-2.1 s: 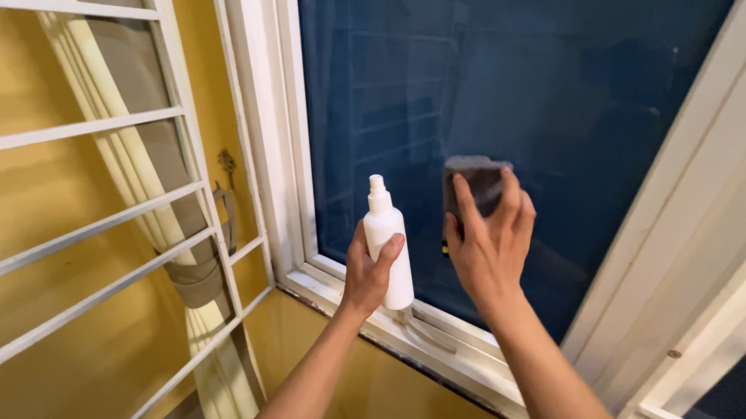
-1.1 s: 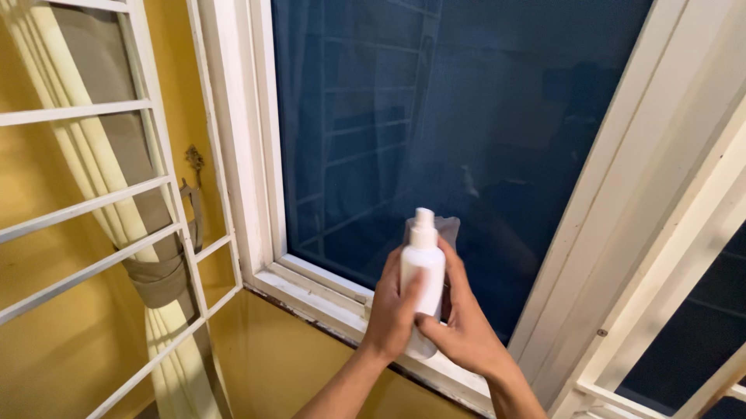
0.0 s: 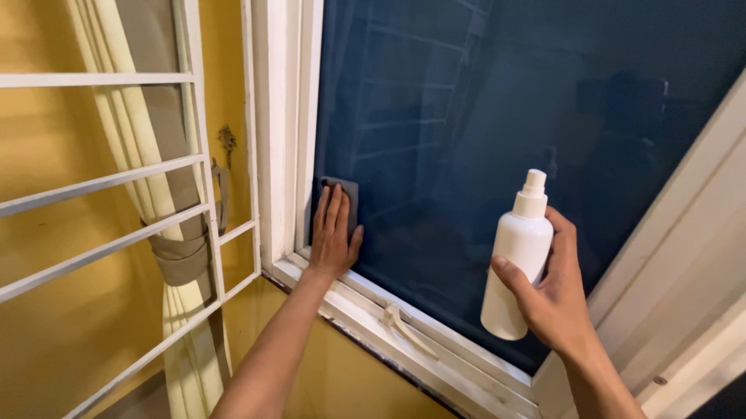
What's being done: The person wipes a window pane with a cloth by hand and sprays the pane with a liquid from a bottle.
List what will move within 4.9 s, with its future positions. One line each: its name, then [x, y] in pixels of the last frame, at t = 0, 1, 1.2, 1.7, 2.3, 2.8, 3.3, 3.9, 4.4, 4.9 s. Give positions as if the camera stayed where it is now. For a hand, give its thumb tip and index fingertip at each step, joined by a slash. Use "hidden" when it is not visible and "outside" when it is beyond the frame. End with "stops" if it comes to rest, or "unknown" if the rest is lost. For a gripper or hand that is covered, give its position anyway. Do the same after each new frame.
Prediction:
white spray bottle: [518, 260] [527, 261] [529, 260] [530, 260] [519, 264] [509, 265] [510, 275] [484, 238] [457, 222] [460, 234]
gray cleaning cloth with yellow edge: [340, 209] [352, 254] [339, 252] [344, 246] [321, 214] [350, 210] [336, 215] [338, 176] [355, 146] [383, 133]
left hand: [359, 226]/[344, 194] [359, 246]/[336, 241] [345, 234]/[321, 227] [353, 243]/[344, 217] [329, 224]/[325, 200] [370, 230]/[356, 195] [364, 226]/[345, 191] [355, 180]/[339, 143] [373, 149]/[364, 109] [386, 138]/[391, 107]
right hand: [498, 260]/[535, 211] [511, 262]/[549, 209] [514, 261]/[548, 208] [516, 261]/[549, 210] [504, 266]/[539, 214] [494, 268]/[528, 216] [492, 273]/[525, 225] [460, 235]/[503, 187] [436, 219]/[492, 148] [434, 232]/[494, 152]

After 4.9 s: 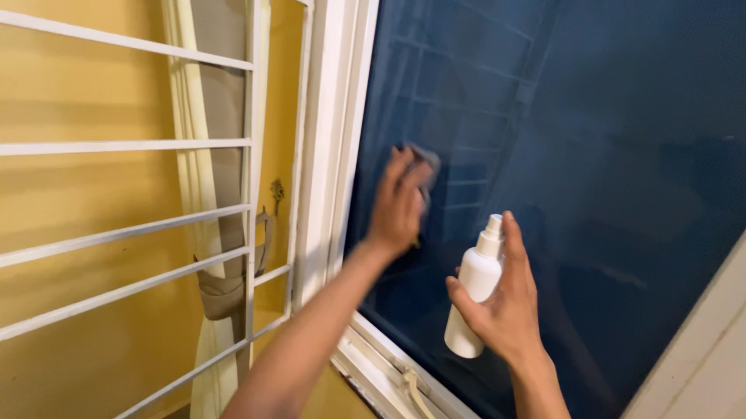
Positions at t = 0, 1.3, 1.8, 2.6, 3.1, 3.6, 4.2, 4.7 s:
white spray bottle: [477, 289] [463, 291] [464, 291] [536, 216] [540, 222] [575, 227] [594, 237] [602, 232]
gray cleaning cloth with yellow edge: [414, 186] [395, 93] [389, 97] [383, 102] [469, 129] [385, 104] [486, 106] [385, 98]
left hand: [417, 191]/[423, 164] [413, 103]/[407, 61] [406, 105]/[393, 63] [398, 114]/[392, 73] [479, 150]/[473, 100] [405, 112]/[394, 72] [487, 128]/[502, 78] [397, 108]/[395, 67]
right hand: [452, 283]/[514, 214] [443, 292]/[475, 225] [444, 292]/[477, 224] [509, 210]/[586, 119] [516, 215]/[597, 135] [543, 221]/[633, 116] [565, 223]/[683, 127] [573, 220]/[695, 126]

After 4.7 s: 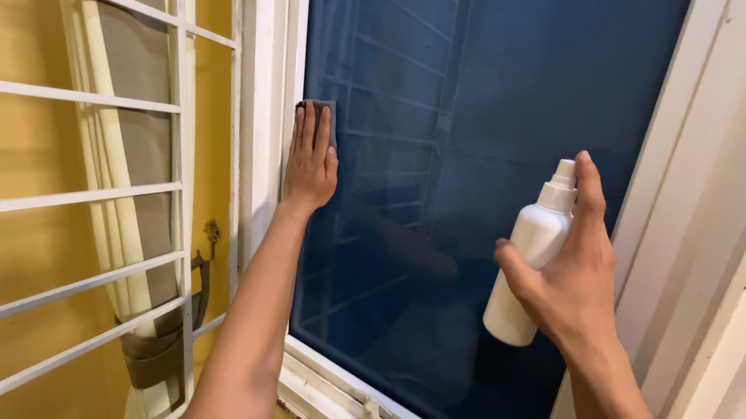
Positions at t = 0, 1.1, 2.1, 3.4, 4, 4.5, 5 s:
white spray bottle: [533, 257] [549, 272] [548, 274] [567, 296] [581, 307] [665, 301] [655, 304]
gray cleaning cloth with yellow edge: [317, 137] [366, 133] [456, 159] [482, 171] [366, 136] [577, 182] [461, 149]
left hand: [330, 147]/[325, 108] [383, 147]/[380, 100] [473, 185]/[488, 133] [490, 192]/[502, 137] [379, 144]/[376, 95] [591, 219]/[625, 154] [480, 164]/[481, 105]
right hand: [506, 247]/[593, 154] [520, 268]/[592, 169] [520, 264]/[597, 174] [533, 292]/[606, 200] [547, 302]/[625, 213] [612, 292]/outside [607, 302]/[730, 200]

